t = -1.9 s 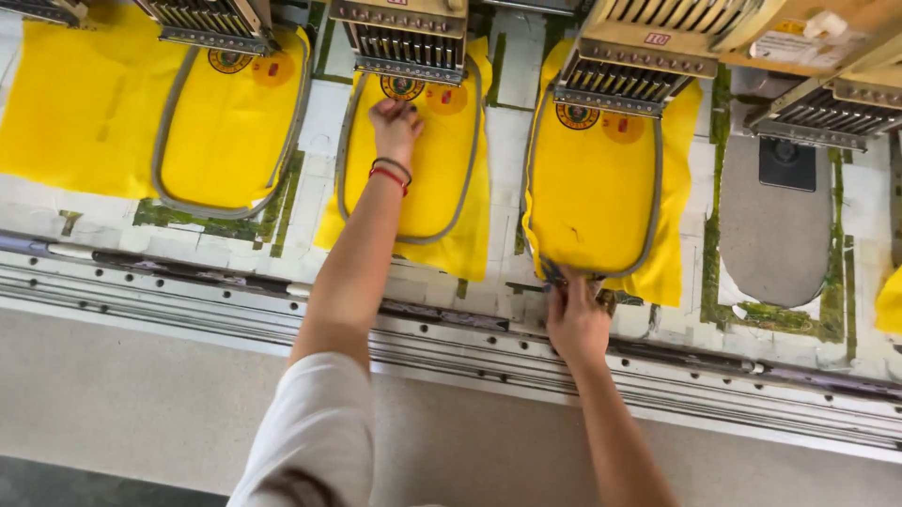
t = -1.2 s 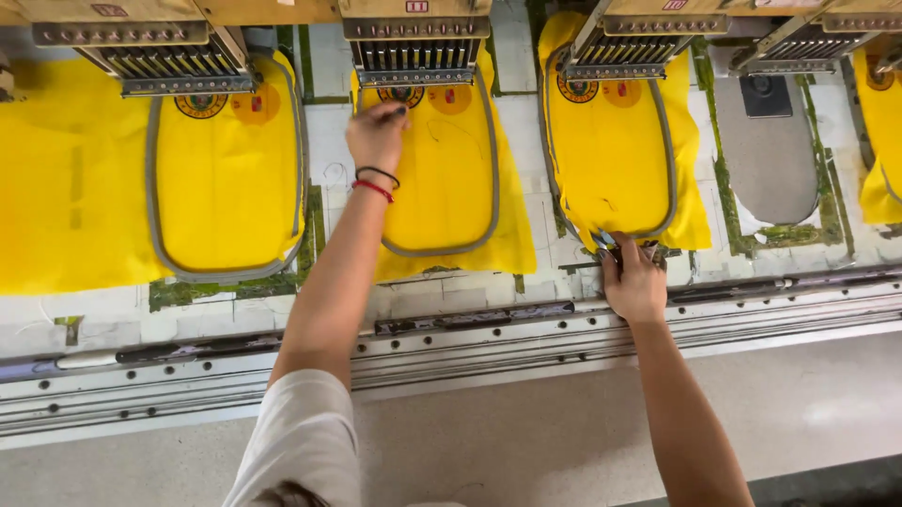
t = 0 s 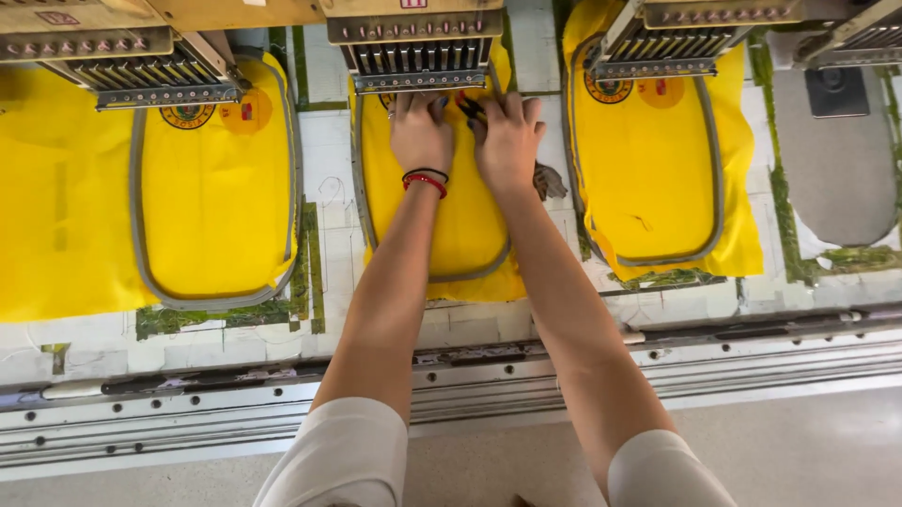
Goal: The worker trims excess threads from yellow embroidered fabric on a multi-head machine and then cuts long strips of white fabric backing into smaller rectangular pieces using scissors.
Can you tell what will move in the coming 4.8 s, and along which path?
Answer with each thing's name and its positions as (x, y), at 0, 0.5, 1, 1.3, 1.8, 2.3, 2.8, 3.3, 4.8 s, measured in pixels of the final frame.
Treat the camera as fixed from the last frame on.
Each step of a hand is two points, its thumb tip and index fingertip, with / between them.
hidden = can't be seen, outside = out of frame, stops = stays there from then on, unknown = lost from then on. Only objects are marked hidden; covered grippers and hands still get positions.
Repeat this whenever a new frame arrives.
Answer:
red-handled thread snips: (475, 111) (473, 110) (472, 126) (539, 180) (535, 164) (554, 220) (553, 288) (543, 286) (309, 142)
left hand: (434, 107)/(438, 100) (435, 109)/(439, 105) (450, 156)/(457, 160) (473, 175)/(473, 152) (484, 148)/(472, 107) (493, 187)/(492, 146) (202, 121)/(180, 107) (193, 138)/(208, 126) (242, 130)/(251, 115)
right hand: (475, 123)/(483, 106) (476, 119)/(479, 101) (475, 130)/(467, 116) (530, 185)/(534, 166) (533, 168)/(540, 150) (545, 224)/(560, 205) (543, 294)/(552, 275) (537, 293)/(546, 272) (312, 146)/(300, 126)

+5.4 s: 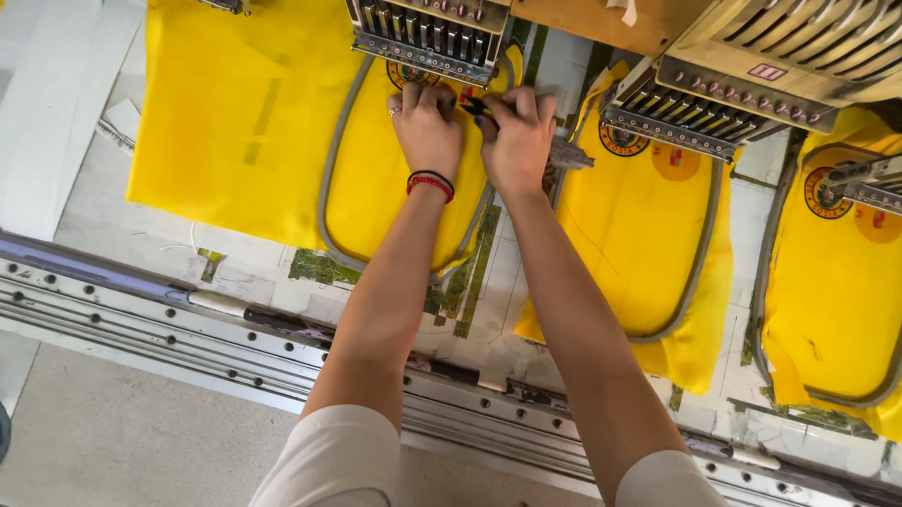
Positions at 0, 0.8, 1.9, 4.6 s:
red-handled thread snips: (479, 110) (482, 110) (510, 124) outside
left hand: (439, 106)/(451, 100) (444, 111)/(456, 103) (473, 138)/(482, 141) outside/(312, 494)
right hand: (484, 115)/(486, 98) (486, 111)/(483, 99) (512, 132)/(514, 117) outside

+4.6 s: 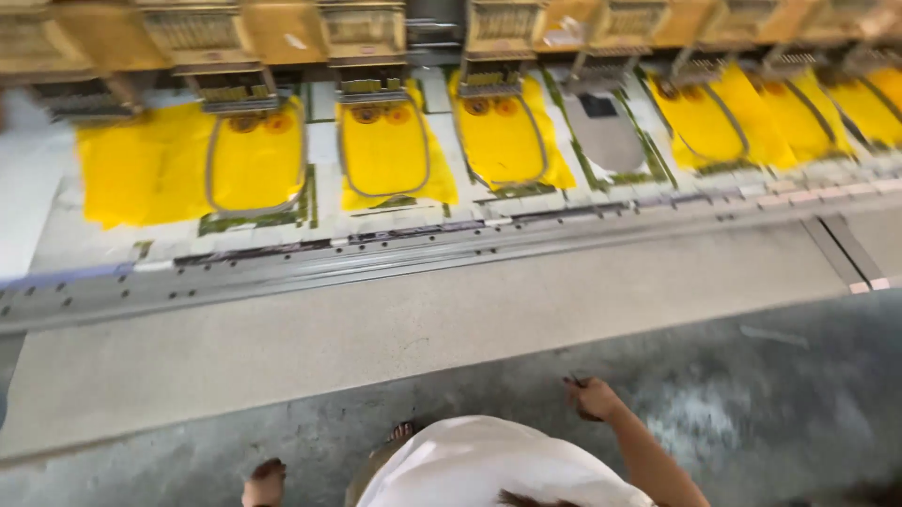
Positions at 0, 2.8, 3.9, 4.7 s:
red-handled thread snips: (579, 384) (836, 410) (697, 276) (700, 278)
left hand: (277, 450)/(274, 449) (615, 262)/(611, 262) (529, 193)/(527, 206) (389, 178)/(391, 187)
right hand: (565, 385)/(568, 407) (828, 382)/(828, 404) (691, 269)/(698, 279) (691, 270)/(698, 279)

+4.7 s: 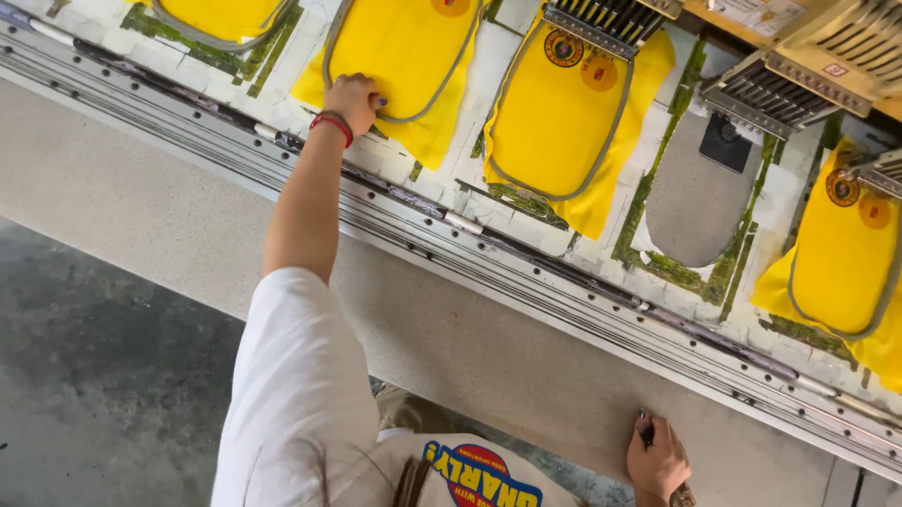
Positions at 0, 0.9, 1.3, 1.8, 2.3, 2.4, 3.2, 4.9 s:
red-handled thread snips: (645, 428) (649, 428) (646, 427) (635, 440) outside outside outside hidden
left hand: (375, 95)/(375, 107) (331, 106)/(333, 83) (319, 116)/(325, 110) (522, 234)/(503, 252) (760, 486)/(771, 486) outside outside outside
right hand: (645, 414)/(642, 428) (649, 415)/(647, 428) (647, 417)/(644, 425) (632, 445)/(642, 438) outside outside outside outside

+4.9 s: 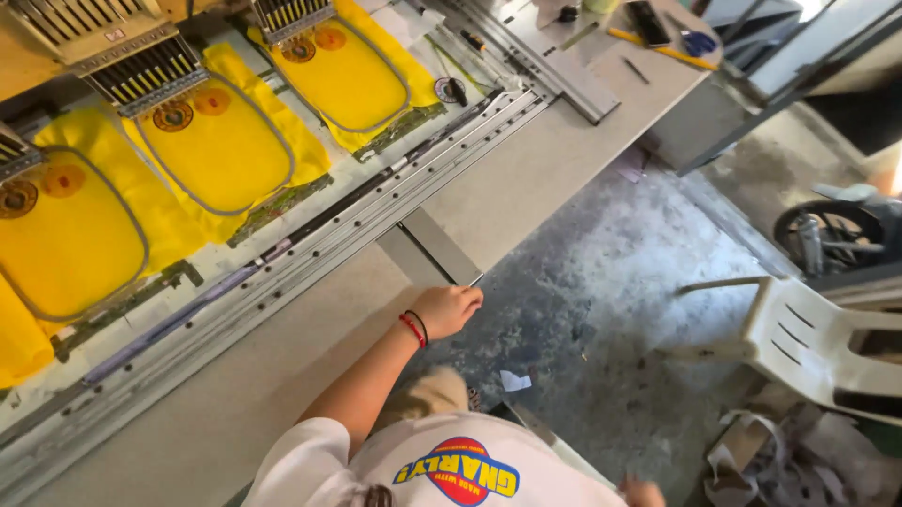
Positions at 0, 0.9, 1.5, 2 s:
red-handled thread snips: hidden (630, 121) (456, 154) hidden
left hand: (474, 306)/(474, 307) (479, 221)/(470, 225) (614, 333)/(614, 343) (787, 442)/(781, 458)
right hand: (619, 493)/(619, 494) (616, 124)/(621, 131) (471, 164)/(457, 161) (592, 315)/(579, 322)

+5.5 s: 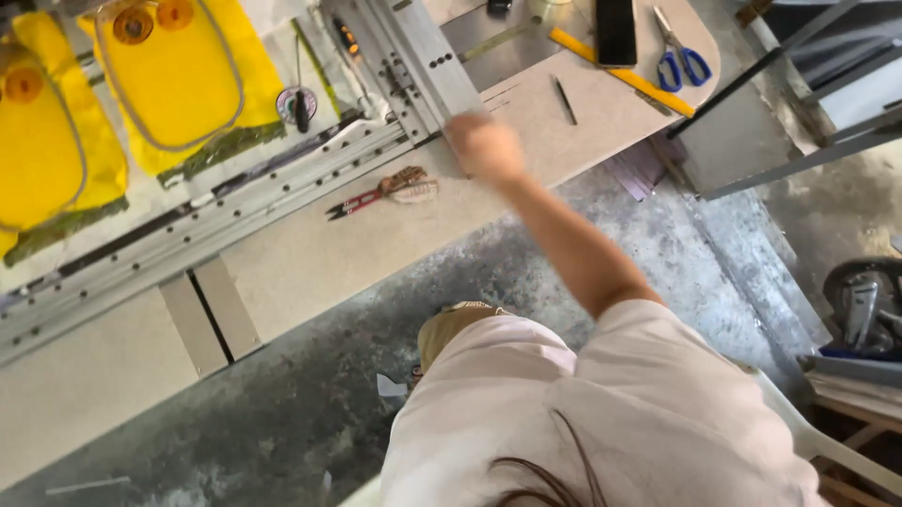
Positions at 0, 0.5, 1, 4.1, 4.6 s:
blue-handled scissors: (676, 55) (683, 38) (687, 24) outside outside
right hand: (457, 141)/(457, 140) (682, 71)/(690, 61) (686, 31)/(685, 26) outside outside

